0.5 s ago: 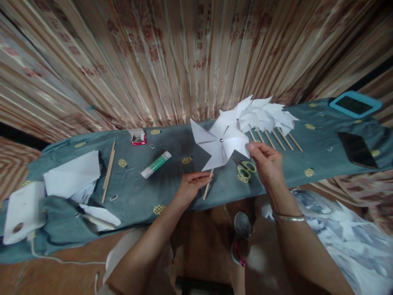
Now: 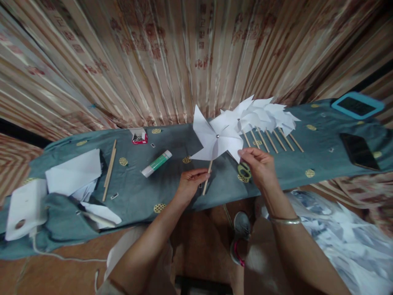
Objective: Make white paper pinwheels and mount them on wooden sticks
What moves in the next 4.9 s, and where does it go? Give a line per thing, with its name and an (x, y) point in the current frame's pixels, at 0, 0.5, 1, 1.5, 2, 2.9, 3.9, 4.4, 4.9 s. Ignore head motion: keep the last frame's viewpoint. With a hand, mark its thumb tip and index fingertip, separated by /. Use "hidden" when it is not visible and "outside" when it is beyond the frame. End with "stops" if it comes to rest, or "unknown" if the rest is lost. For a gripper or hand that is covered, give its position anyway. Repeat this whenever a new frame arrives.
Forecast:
right hand: (238, 152)/(241, 154) (230, 156)/(232, 159) (221, 161)/(225, 168) (214, 164)/(216, 167) (244, 147)/(241, 157) (240, 150)/(242, 151) (224, 160)/(227, 162) (218, 162)/(222, 168) (215, 163)/(217, 169)

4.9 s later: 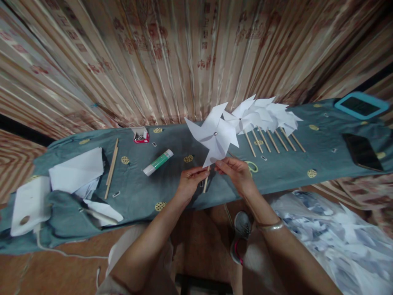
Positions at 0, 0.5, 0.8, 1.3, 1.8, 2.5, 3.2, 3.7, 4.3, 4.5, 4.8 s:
white paper pinwheel on a wooden stick: (216, 134) (221, 139) (221, 139) (217, 136) (214, 134) (213, 133) (216, 133) (204, 126) (202, 123) (212, 112) (235, 100)
left hand: (213, 172)/(210, 168) (216, 176)/(213, 172) (215, 176)/(213, 172) (213, 174)/(210, 170) (212, 172)/(209, 168) (212, 171)/(209, 167) (214, 171)/(211, 167) (209, 165)/(206, 161) (209, 161)/(207, 157) (207, 159)/(207, 156) (205, 160)/(205, 158)
right hand: (216, 162)/(218, 168) (251, 144)/(249, 145) (246, 145)/(248, 147) (241, 149)/(242, 151) (233, 153)/(234, 157) (223, 159)/(226, 164) (211, 163)/(214, 167) (208, 165)/(210, 171) (205, 170)/(206, 174) (213, 158)/(215, 165) (240, 141)/(242, 146)

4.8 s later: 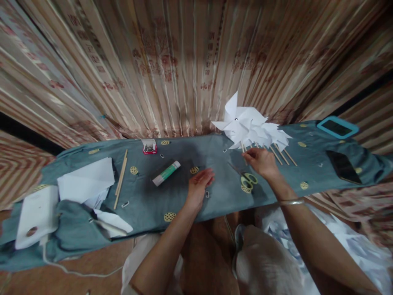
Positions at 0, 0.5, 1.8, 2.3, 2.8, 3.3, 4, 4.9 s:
white paper pinwheel on a wooden stick: (236, 120) (235, 135) stops
square white paper sheet: (87, 179) (87, 179) (87, 179) (87, 179) (86, 180) (86, 178) (88, 178) (142, 161)
left hand: (214, 172)/(212, 170) (213, 175)/(212, 173) (110, 225)/(109, 236) (113, 189)/(114, 183) (106, 189)/(112, 187) (104, 187)/(103, 188) (101, 186)/(101, 191) (150, 192)/(152, 190)
right hand: (241, 155)/(243, 159) (243, 160)/(246, 163) (198, 186)/(199, 175) (198, 185)/(199, 176) (198, 185)/(198, 175) (198, 184)/(199, 175) (199, 184)/(199, 175) (204, 182)/(206, 170)

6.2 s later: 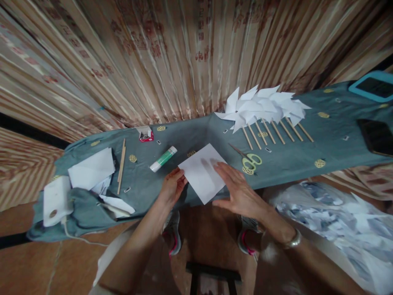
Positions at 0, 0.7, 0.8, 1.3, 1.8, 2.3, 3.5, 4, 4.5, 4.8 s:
square white paper sheet: (205, 173) (203, 167) (203, 167) (202, 161) (203, 162) (204, 162) (206, 165) stops
left hand: (185, 169)/(184, 167) (192, 179)/(196, 176) (191, 177)/(195, 174) (201, 182)/(206, 170) (209, 191)/(206, 171) (210, 192)/(205, 171) (187, 191)/(186, 175) (186, 178)/(186, 165) (190, 174)/(192, 162) (205, 179)/(209, 170)
right hand: (216, 197)/(216, 165) (213, 174)/(211, 174) (213, 171)/(212, 168) (216, 162)/(217, 157) (216, 162)/(217, 157) (216, 161)/(217, 157) (236, 174)/(235, 160) (220, 176)/(223, 166) (220, 180)/(221, 180) (222, 180)/(220, 181)

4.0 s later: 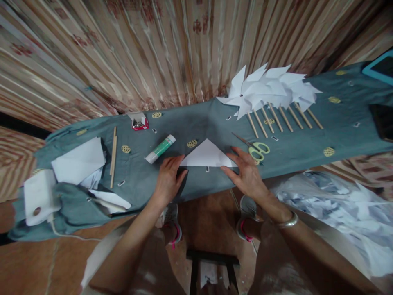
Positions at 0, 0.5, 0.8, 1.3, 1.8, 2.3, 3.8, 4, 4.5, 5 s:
square white paper sheet: (208, 156) (207, 157) (209, 154) (216, 158) (213, 169) (208, 169) (204, 168) (205, 169) (206, 166) (209, 165)
left hand: (186, 170)/(185, 155) (190, 165)/(192, 152) (208, 170)/(213, 159) (199, 173)/(205, 175) (197, 185)/(203, 181) (194, 188)/(195, 189) (191, 183)/(193, 178) (191, 184)/(193, 179) (195, 187)/(207, 179) (201, 194)/(210, 182)
right hand: (223, 167)/(225, 156) (223, 170)/(224, 171) (226, 171)/(223, 172) (241, 174)/(229, 170) (231, 172)/(219, 167) (227, 168)/(225, 171) (217, 159)/(220, 161) (217, 159)/(220, 161) (216, 159)/(219, 155) (215, 195)/(203, 182)

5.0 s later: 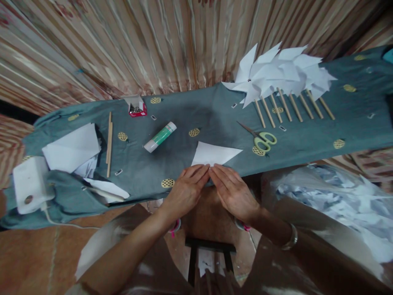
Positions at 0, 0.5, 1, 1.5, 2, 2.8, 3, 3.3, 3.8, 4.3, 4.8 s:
square white paper sheet: (212, 155) (211, 159) (208, 160) (207, 160) (209, 143) (214, 134) (208, 128) (200, 119) (175, 115) (179, 115) (187, 117)
scissors with light green handles: (259, 138) (259, 138) (259, 138) (259, 138) (259, 138) (258, 136) (256, 137) (246, 138) (238, 138) (237, 159) (236, 159)
left hand: (202, 185)/(213, 173) (193, 188)/(204, 178) (178, 199)/(187, 191) (183, 175)/(186, 165) (197, 152)/(194, 141) (202, 143)/(198, 147) (195, 136)/(192, 137) (188, 127)/(185, 127) (168, 124)/(166, 126) (172, 124)/(170, 125) (180, 127)/(178, 129)
right hand: (217, 187)/(206, 173) (234, 178)/(226, 161) (246, 170)/(238, 155) (223, 159)/(222, 147) (233, 147)/(232, 145) (264, 138)/(256, 134) (265, 143)/(260, 138) (253, 145)/(252, 140) (239, 139)/(229, 141) (236, 165)/(224, 161) (236, 166)/(224, 164)

